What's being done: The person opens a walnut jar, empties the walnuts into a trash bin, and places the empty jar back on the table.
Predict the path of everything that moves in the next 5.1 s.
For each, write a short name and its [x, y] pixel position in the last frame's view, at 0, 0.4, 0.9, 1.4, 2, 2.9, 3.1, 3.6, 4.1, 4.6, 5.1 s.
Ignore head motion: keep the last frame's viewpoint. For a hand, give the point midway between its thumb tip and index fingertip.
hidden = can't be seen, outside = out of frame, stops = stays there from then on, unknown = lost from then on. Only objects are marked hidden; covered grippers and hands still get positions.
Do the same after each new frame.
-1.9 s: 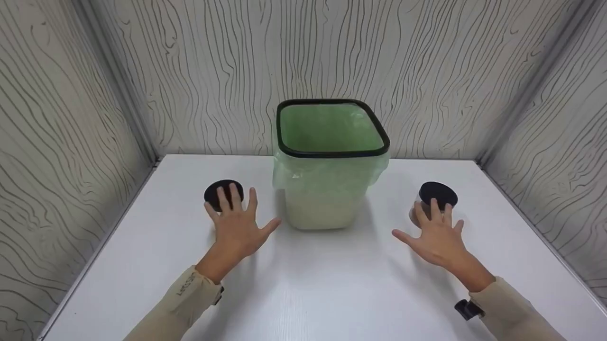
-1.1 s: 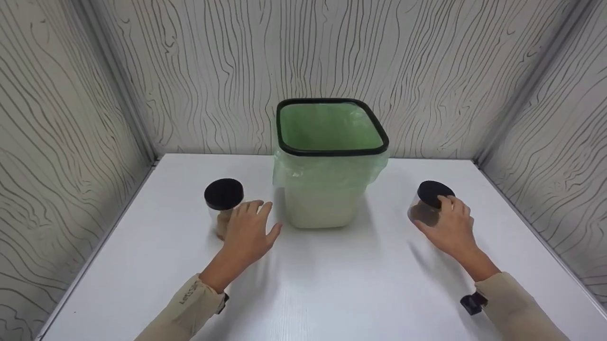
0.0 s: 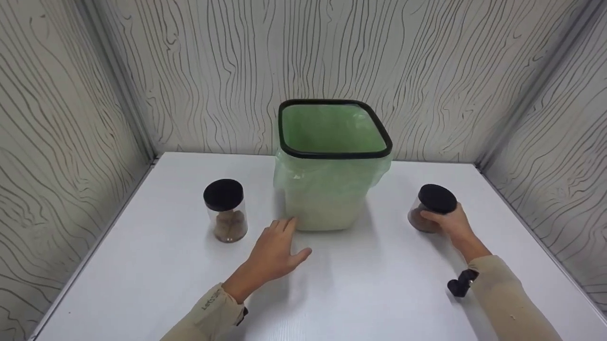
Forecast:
clear plastic jar: [429, 212] [419, 219] [398, 237] [378, 255] [352, 271] [347, 273] [348, 274] [347, 276] [347, 273] [346, 265] [346, 264]
black round jar lid: [437, 198] [427, 205] [404, 221] [379, 237] [349, 254] [337, 262] [335, 262] [333, 267] [333, 262] [331, 253] [329, 252]
bunch of walnuts: [424, 219] [415, 227] [394, 245] [376, 264] hidden hidden hidden hidden hidden [349, 270] [347, 270]
left hand: [311, 242] [318, 244] [322, 242] [330, 244] [342, 260] [345, 268] [343, 268] [349, 272] [349, 268] [345, 257] [344, 254]
right hand: [437, 212] [429, 219] [409, 236] [385, 253] [357, 270] [347, 275] [347, 278] [342, 284] [339, 278] [338, 272] [340, 272]

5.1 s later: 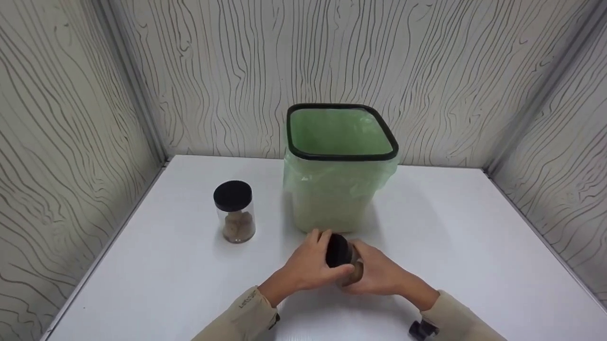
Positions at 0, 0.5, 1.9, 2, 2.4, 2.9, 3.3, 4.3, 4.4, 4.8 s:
clear plastic jar: [352, 265] [355, 271] [354, 264] [354, 263] [354, 266] [356, 275] [356, 270] [358, 274] stops
black round jar lid: [336, 253] [339, 259] [337, 251] [337, 251] [338, 254] [340, 264] [340, 259] [341, 264] stops
bunch of walnuts: [354, 272] [360, 276] [357, 270] [357, 269] [358, 272] [362, 279] [361, 275] [364, 279] stops
left hand: [350, 256] [351, 265] [351, 260] [351, 259] [349, 258] [354, 269] stops

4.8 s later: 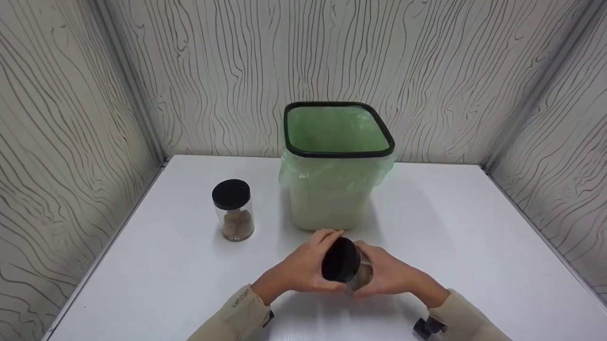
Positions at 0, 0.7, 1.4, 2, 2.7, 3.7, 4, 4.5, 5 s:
clear plastic jar: [358, 271] [358, 271] [358, 271] [358, 259] [358, 253] [366, 249] stops
black round jar lid: [340, 260] [341, 261] [342, 264] [335, 250] [323, 250] [290, 258] [282, 264] [275, 267] [274, 268]
bunch of walnuts: [363, 275] [364, 275] [364, 274] [360, 260] [360, 253] [368, 247] stops
left hand: [353, 265] [353, 267] [359, 272] [352, 257] [339, 256] [304, 262] [296, 270] [290, 275] [290, 278]
right hand: [353, 277] [354, 279] [353, 279] [355, 270] [362, 265] [371, 260] stops

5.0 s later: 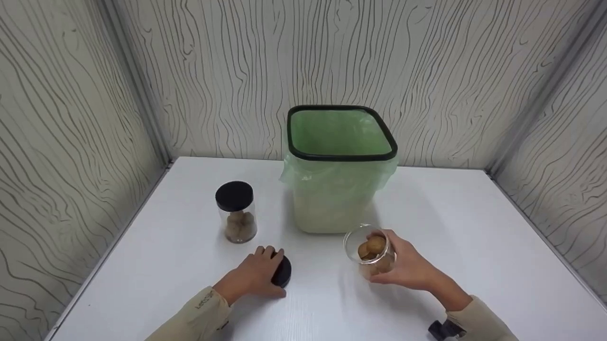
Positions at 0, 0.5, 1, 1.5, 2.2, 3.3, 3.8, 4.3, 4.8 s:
clear plastic jar: [371, 252] [370, 251] [370, 252] [370, 251] [378, 247] [415, 191] [425, 163] [418, 141] [409, 130]
bunch of walnuts: [373, 251] [372, 249] [371, 250] [372, 249] [381, 247] [419, 194] [431, 170] [421, 150] [412, 137]
left hand: [292, 280] [294, 278] [300, 223] [303, 179] [306, 146] stops
right hand: [375, 265] [375, 263] [375, 262] [375, 262] [383, 260] [420, 204] [432, 176] [428, 154] [422, 141]

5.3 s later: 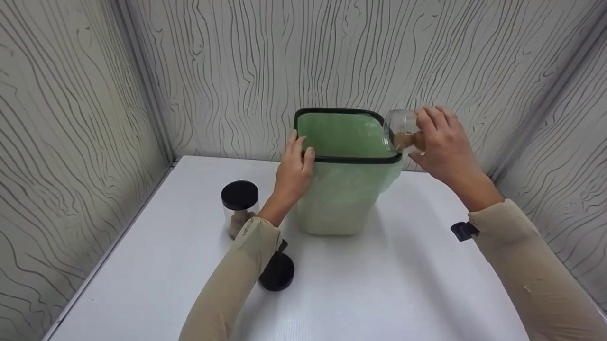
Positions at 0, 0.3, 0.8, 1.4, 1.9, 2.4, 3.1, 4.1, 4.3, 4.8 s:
clear plastic jar: [409, 131] [407, 131] [404, 130] [402, 129] [403, 127] [405, 126] [408, 131] [431, 147] [434, 157] [433, 177]
bunch of walnuts: [411, 139] [405, 136] [396, 140] [394, 140] [381, 143] hidden hidden hidden hidden hidden
right hand: [421, 142] [419, 141] [411, 135] [411, 132] [414, 127] [413, 132] [420, 139] [438, 159] [441, 165] [441, 183]

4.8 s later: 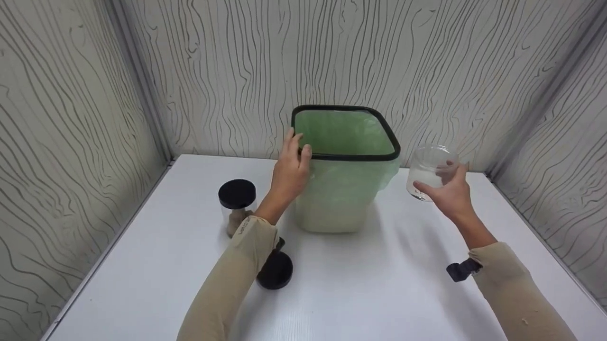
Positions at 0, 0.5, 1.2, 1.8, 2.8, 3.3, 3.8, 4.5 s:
clear plastic jar: [432, 173] [427, 189] [419, 208] stops
left hand: [312, 148] [312, 148] [312, 147] [312, 147] [313, 148] [312, 147] [310, 146] [306, 185]
right hand: [439, 180] [435, 197] [426, 214] [424, 219] [426, 222] [426, 222] [428, 226] [426, 236]

